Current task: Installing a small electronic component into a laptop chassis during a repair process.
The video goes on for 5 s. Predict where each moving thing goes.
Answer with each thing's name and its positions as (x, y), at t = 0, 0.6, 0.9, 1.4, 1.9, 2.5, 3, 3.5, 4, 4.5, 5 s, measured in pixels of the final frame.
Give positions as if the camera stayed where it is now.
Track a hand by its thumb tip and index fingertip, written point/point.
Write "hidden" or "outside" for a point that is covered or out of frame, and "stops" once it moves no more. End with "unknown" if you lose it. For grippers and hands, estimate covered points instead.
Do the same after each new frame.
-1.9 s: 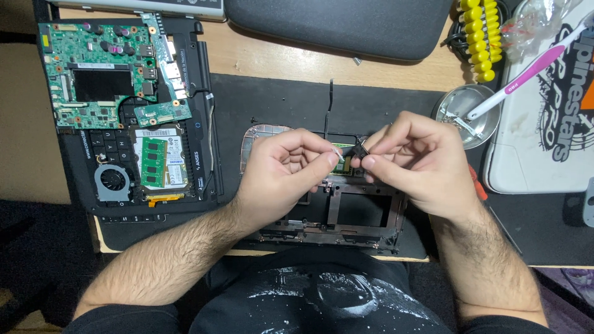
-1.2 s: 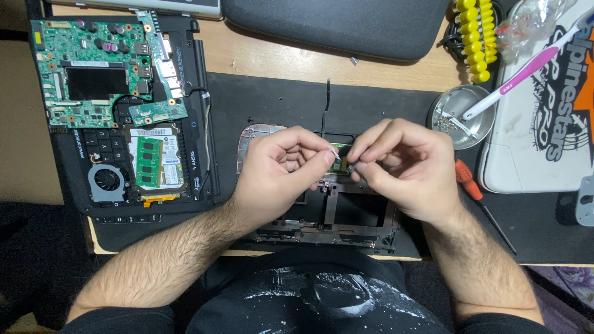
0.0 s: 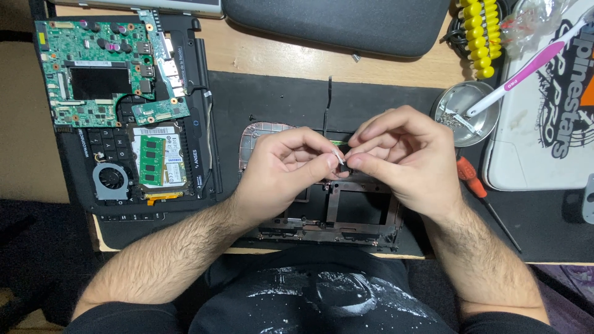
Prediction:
small white plastic clip: (340, 159) (336, 157) (336, 155) (335, 159) (331, 159) (337, 158) (342, 159) (342, 164) (340, 175) (343, 180) (339, 173)
black plastic latch strip: (345, 166) (345, 155) (350, 147) (369, 158) (345, 159) (342, 162) (346, 162) (348, 166) (352, 180) (349, 178) (350, 172)
left hand: (335, 163)/(337, 159) (333, 160)/(335, 158) (333, 156)/(331, 158) (334, 164)/(330, 164) (329, 163)/(322, 166) (335, 168)/(329, 162) (337, 169)/(335, 152) (343, 176)/(340, 157) (336, 189)/(340, 166) (346, 184)/(341, 167) (340, 176)/(336, 162)
right hand: (350, 166)/(367, 139) (328, 167)/(352, 143) (341, 160)/(360, 131) (375, 184)/(399, 124) (348, 177)/(386, 142) (343, 176)/(375, 151) (347, 178)/(381, 145) (351, 183)/(385, 147) (355, 204)/(393, 157) (354, 196)/(390, 161) (354, 191)/(393, 153)

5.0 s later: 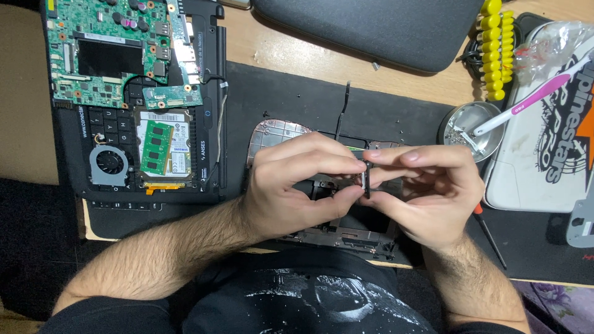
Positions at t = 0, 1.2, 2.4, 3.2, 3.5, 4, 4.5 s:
small white plastic clip: (363, 179) (360, 173) (361, 170) stops
black plastic latch strip: (368, 179) (365, 173) (363, 167) stops
left hand: (362, 182)/(361, 168) (359, 174)/(357, 161) (359, 163)/(350, 162) (363, 171)/(366, 157) (362, 171)/(365, 157) (358, 169)/(359, 159) (358, 170)/(359, 161)
right hand: (368, 198)/(413, 163) (364, 189)/(405, 157) (364, 181)/(371, 168) (369, 177)/(379, 167) (372, 174)/(381, 169) (365, 170)/(379, 172) (366, 175)/(381, 171)

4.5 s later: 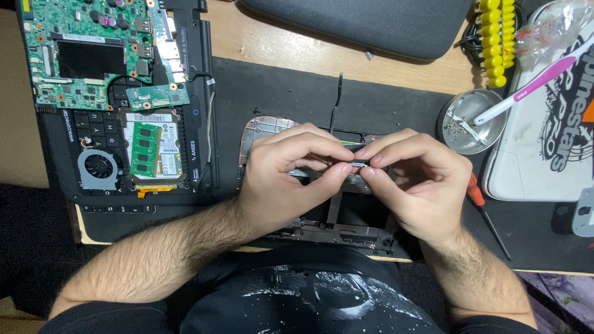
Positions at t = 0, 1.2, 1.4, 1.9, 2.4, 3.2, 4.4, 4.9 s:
left hand: (351, 166)/(352, 157) (346, 167)/(347, 155) (346, 166)/(345, 156) (348, 169)/(348, 159) (343, 160)/(350, 152) (342, 157)/(347, 148) (354, 170)/(358, 159) (354, 174)/(360, 164)
right hand: (360, 171)/(376, 166) (365, 167)/(371, 161) (364, 166)/(368, 166) (363, 166)/(373, 163) (360, 164)/(370, 164) (368, 159)/(375, 160) (363, 165)/(364, 176) (360, 170)/(360, 183)

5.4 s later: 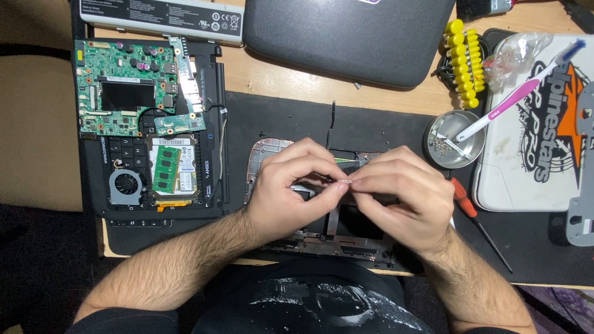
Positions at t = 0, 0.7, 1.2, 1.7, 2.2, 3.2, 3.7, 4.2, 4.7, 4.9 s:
small white plastic clip: (344, 181) (349, 178) (345, 177) (353, 191) (352, 185) (349, 184) stops
left hand: (344, 183)/(346, 178) (346, 184)/(348, 177) (343, 180)/(346, 169) (352, 199)/(353, 173) (346, 188)/(350, 179) (346, 189)/(349, 179) (337, 181)/(347, 186) (343, 190)/(348, 187) (349, 189)/(350, 184) (349, 187)/(350, 181)
right hand: (350, 178)/(351, 189) (360, 175)/(369, 168) (347, 179)/(358, 175) (365, 213)/(364, 219) (362, 203)/(360, 207) (358, 187)/(384, 191) (356, 183)/(387, 190) (358, 188)/(385, 194) (356, 190)/(393, 184) (357, 191)/(394, 185)

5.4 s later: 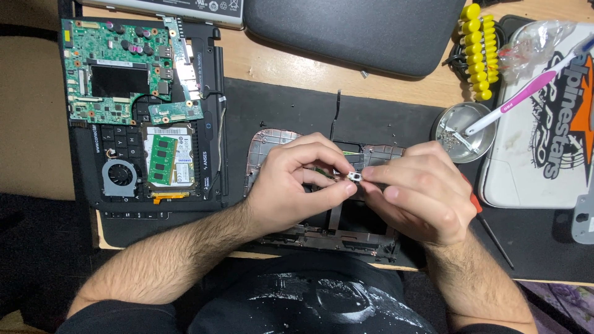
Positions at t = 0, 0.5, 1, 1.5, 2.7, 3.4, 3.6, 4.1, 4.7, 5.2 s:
small white plastic clip: (355, 176) (353, 177) (356, 178) (355, 179) (363, 175) (367, 162) (373, 155) (387, 153) (370, 162) (371, 156)
black plastic latch strip: hidden hidden hidden hidden hidden (335, 108) (335, 108) (333, 106) (372, 171) (360, 156)
left hand: (352, 186)/(351, 173) (351, 183)/(352, 175) (349, 185)/(350, 181) (347, 180)/(350, 181) (346, 175)/(354, 175) (330, 156)/(331, 150) (317, 130)/(315, 119) (331, 122)/(328, 94) (361, 173)/(366, 171) (351, 167)/(359, 146)
right hand: (365, 185)/(392, 195) (359, 185)/(391, 195) (362, 186)/(373, 196) (356, 189)/(366, 182) (369, 170)/(390, 146) (374, 158)/(395, 138) (382, 150)/(403, 134) (395, 150)/(413, 135) (378, 165)/(393, 147) (379, 156)/(395, 143)

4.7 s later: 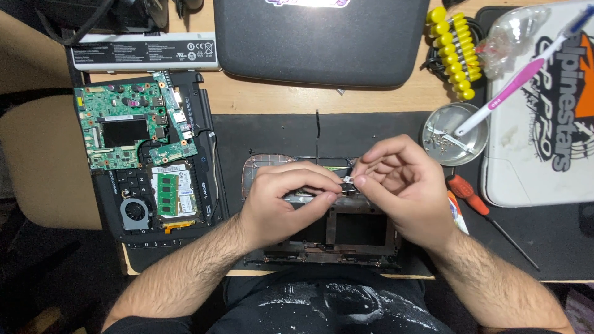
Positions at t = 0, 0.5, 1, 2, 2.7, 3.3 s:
small white plastic clip: (349, 179) (350, 172) (343, 178) (344, 182) (344, 186) (342, 191)
black plastic latch strip: (345, 190) (338, 174) (333, 178) (325, 183) (340, 172) (333, 176)
left hand: (336, 192)/(340, 191) (331, 186)/(336, 165) (336, 192)/(336, 179) (339, 191)/(333, 178) (324, 181)/(332, 170) (323, 177)/(325, 172)
right hand: (357, 181)/(369, 162) (359, 172)/(371, 158) (352, 180)/(367, 164) (354, 181)/(367, 169) (354, 184)/(370, 172) (353, 191)/(369, 174)

